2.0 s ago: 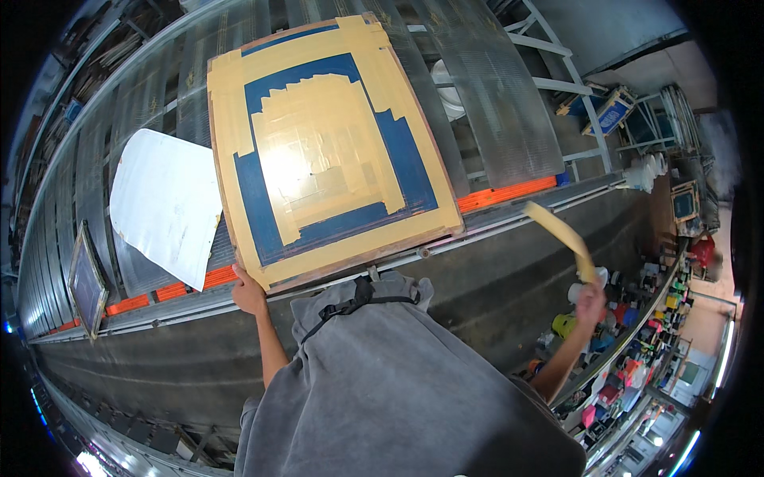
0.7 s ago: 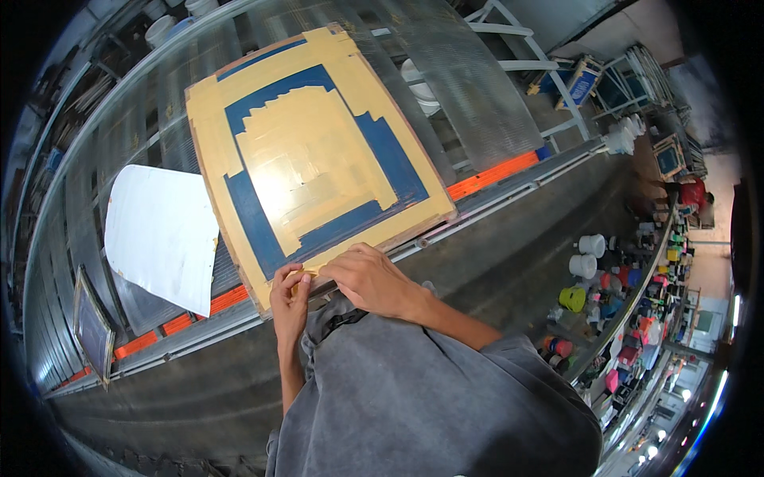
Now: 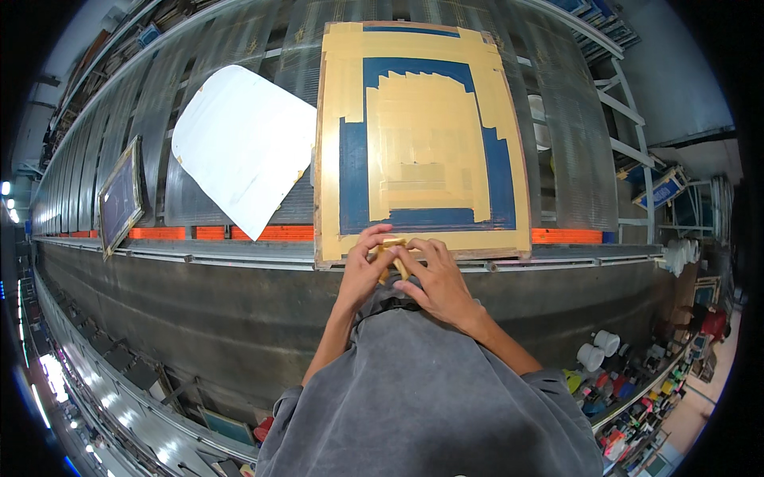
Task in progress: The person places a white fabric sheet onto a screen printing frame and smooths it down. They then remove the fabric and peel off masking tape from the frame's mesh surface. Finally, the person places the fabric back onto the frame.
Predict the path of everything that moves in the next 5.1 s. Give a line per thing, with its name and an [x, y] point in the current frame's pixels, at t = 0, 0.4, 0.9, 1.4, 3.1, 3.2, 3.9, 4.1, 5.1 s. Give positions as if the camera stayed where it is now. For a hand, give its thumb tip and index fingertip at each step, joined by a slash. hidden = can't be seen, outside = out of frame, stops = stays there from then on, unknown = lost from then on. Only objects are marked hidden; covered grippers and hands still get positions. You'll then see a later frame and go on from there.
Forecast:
left hand: [392, 248]/[397, 242] [289, 252]/[289, 263] [330, 249]/[318, 264] stops
right hand: [399, 286]/[400, 249] [398, 255]/[402, 250] [381, 217]/[381, 217] stops

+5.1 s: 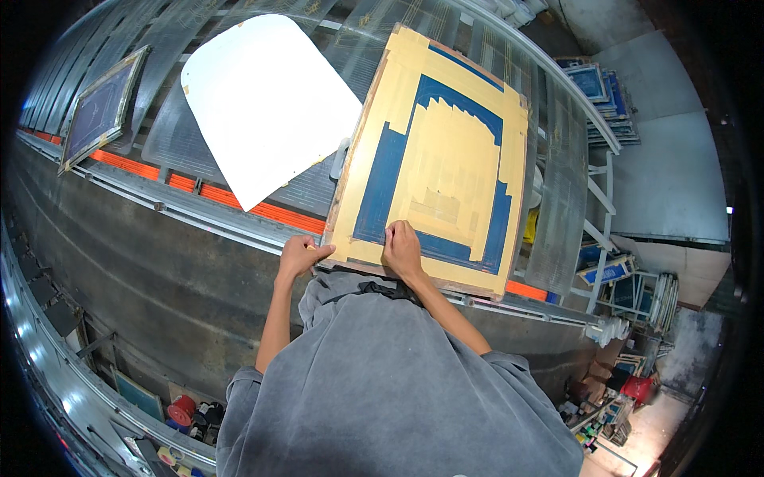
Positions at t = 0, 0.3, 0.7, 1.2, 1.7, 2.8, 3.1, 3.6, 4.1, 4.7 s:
right hand: [389, 231]/[392, 230] [392, 231]/[395, 227] [393, 227]/[395, 225] [384, 238]/[395, 221] [390, 230]/[392, 226] [396, 223]/[398, 221] [392, 224]/[402, 218] [389, 226]/[394, 212] [388, 229]/[388, 223] [409, 231]/[411, 231]

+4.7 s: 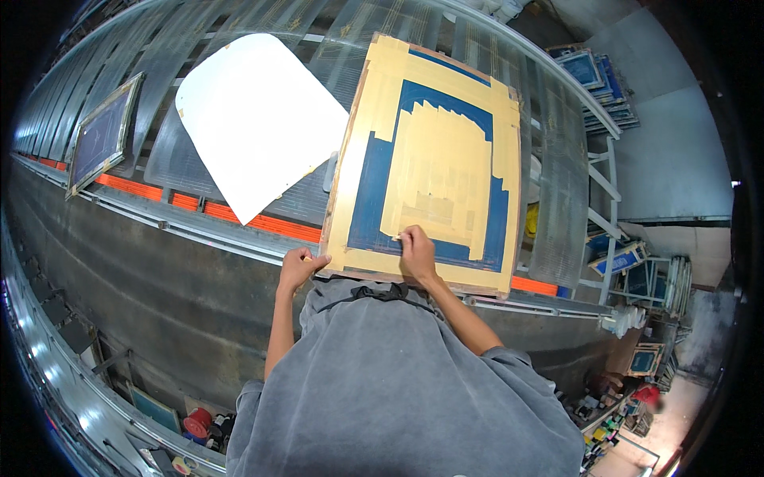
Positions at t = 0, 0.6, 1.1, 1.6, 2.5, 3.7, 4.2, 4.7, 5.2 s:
yellow masking tape strip: hidden hidden [322, 266] [462, 289] [496, 273] stops
left hand: [328, 259]/[307, 268] [321, 257]/[300, 264] [322, 228]/[321, 232] [429, 235]/[429, 243] [459, 251]/[457, 248] [459, 249]/[463, 241] [464, 251]/[457, 245] [462, 245]/[458, 240] [460, 252]/[456, 244]
right hand: [404, 234]/[406, 235] [494, 288]/[498, 278] [412, 269]/[413, 257] [472, 277]/[467, 277] [496, 274]/[493, 274] stops

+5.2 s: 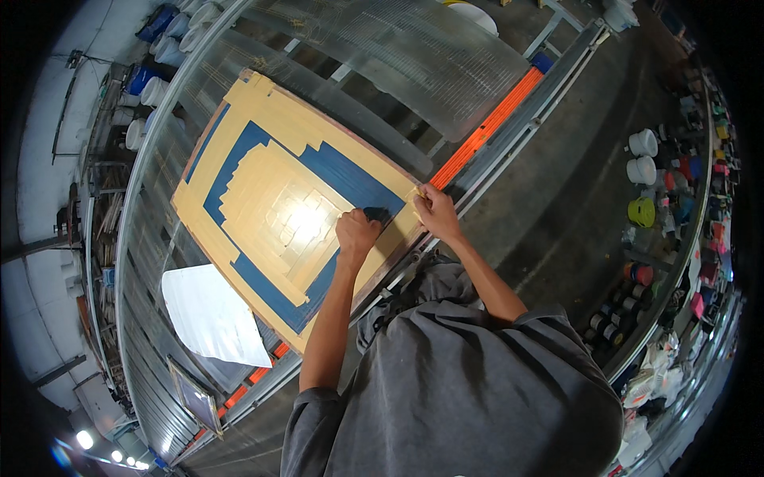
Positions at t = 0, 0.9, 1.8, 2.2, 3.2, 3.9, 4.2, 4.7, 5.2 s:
yellow masking tape strip: [419, 193] [419, 194] [418, 193] [390, 205] hidden hidden [388, 238] [419, 196] [419, 198]
left hand: [372, 223]/[363, 222] [367, 225]/[363, 224] [352, 219]/[349, 218] [340, 217]/[333, 217] [365, 213]/[338, 202] [366, 208]/[340, 201] [349, 222]/[343, 218] [362, 242]/[361, 241] [364, 241]/[368, 234]
right hand: [417, 197]/[418, 197] [417, 196]/[420, 198] [416, 196]/[420, 196] [377, 208]/[391, 192] [366, 216]/[371, 212] [358, 282]/[361, 274] [374, 242]/[377, 236] [414, 195]/[420, 197] [413, 195]/[418, 196]

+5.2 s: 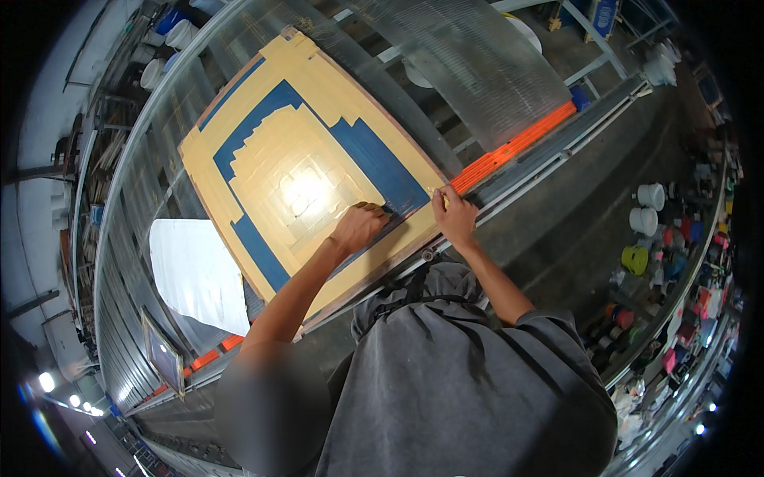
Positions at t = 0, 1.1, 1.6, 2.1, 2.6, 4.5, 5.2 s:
yellow masking tape strip: [443, 197] [360, 246] [354, 272] [366, 286] [378, 290] [274, 315] [274, 317]
small yellow masking tape scrap: hidden hidden [374, 223] [374, 223] [374, 223] [387, 212] [386, 209]
left hand: [378, 227]/[382, 221] [336, 244]/[372, 233] [344, 273]/[353, 277] [341, 278]/[357, 272] [361, 282]/[367, 275] [270, 327]/[272, 326] [269, 328]/[270, 327]
right hand: [438, 193]/[442, 195] [367, 244]/[360, 231] [365, 280]/[353, 262] [368, 239]/[363, 212] [364, 272]/[352, 257] [390, 217]/[392, 207] [390, 210]/[391, 207]

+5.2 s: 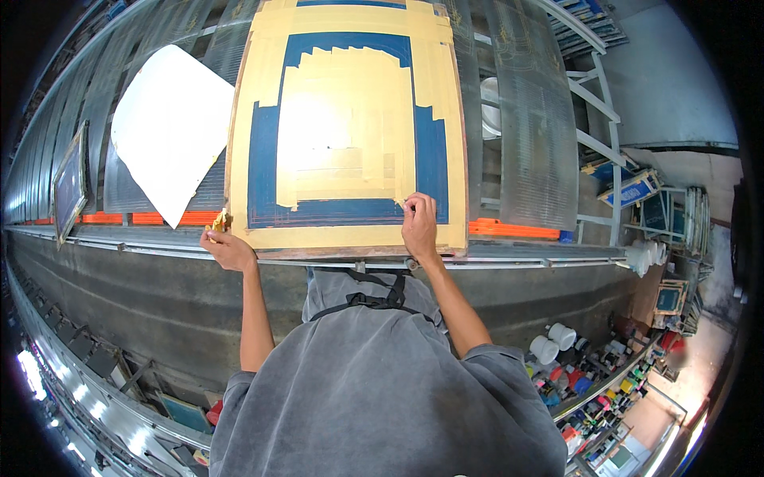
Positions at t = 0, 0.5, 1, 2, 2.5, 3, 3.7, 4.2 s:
yellow masking tape strip: [220, 223] [220, 222] [199, 241] [273, 246] [233, 247] [208, 260] [221, 256] [217, 254]
small yellow masking tape scrap: [403, 203] [408, 204] [492, 215] hidden hidden hidden hidden hidden
left hand: [210, 231]/[208, 231] [210, 231]/[209, 232] [192, 249]/[195, 242] [277, 239]/[288, 213] [227, 246]/[227, 248] [196, 263]/[191, 252] [216, 268]/[213, 257] [214, 269]/[215, 254]
right hand: [407, 206]/[410, 204] [423, 200]/[424, 199] [496, 216]/[495, 215] [278, 256]/[278, 241] [234, 265]/[234, 251] [224, 278]/[216, 266] [236, 277]/[227, 266] [223, 279]/[211, 268]

